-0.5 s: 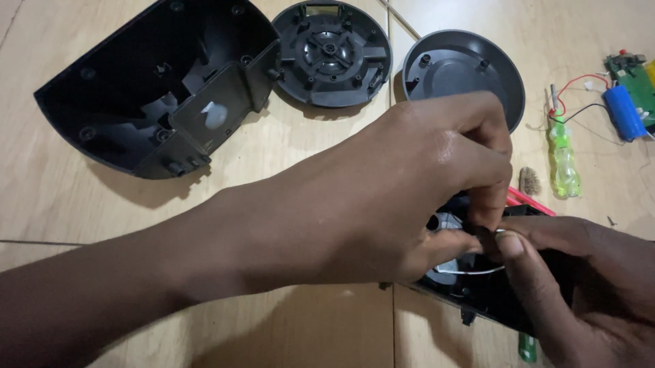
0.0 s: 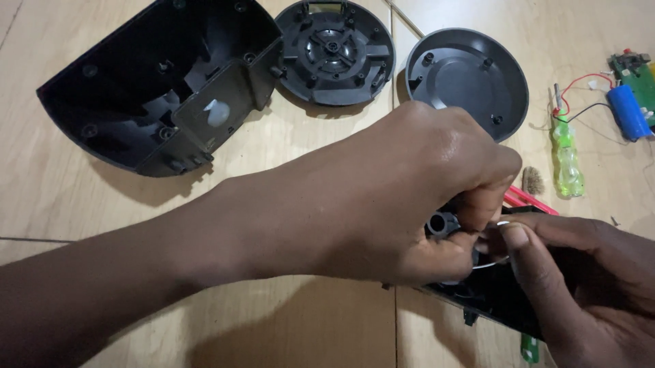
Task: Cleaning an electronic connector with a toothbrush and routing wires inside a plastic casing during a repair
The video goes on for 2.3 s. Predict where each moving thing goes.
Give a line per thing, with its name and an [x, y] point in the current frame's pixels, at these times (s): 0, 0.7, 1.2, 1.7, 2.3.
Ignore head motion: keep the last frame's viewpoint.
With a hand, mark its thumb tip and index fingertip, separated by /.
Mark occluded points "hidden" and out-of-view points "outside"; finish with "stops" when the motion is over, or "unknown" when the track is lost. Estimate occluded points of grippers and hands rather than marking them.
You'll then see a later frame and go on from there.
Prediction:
thin white wire: [498, 262] [499, 273] [503, 273] [498, 275] [487, 270]
left hand: [478, 240]/[451, 228] [467, 219]/[480, 221] [468, 219]/[460, 230] [471, 217]/[452, 217] [508, 227]/[536, 228]
right hand: [511, 231]/[498, 225] [509, 238]/[491, 223] [498, 242]/[485, 226] [493, 241]/[481, 222] [498, 248]/[497, 245]

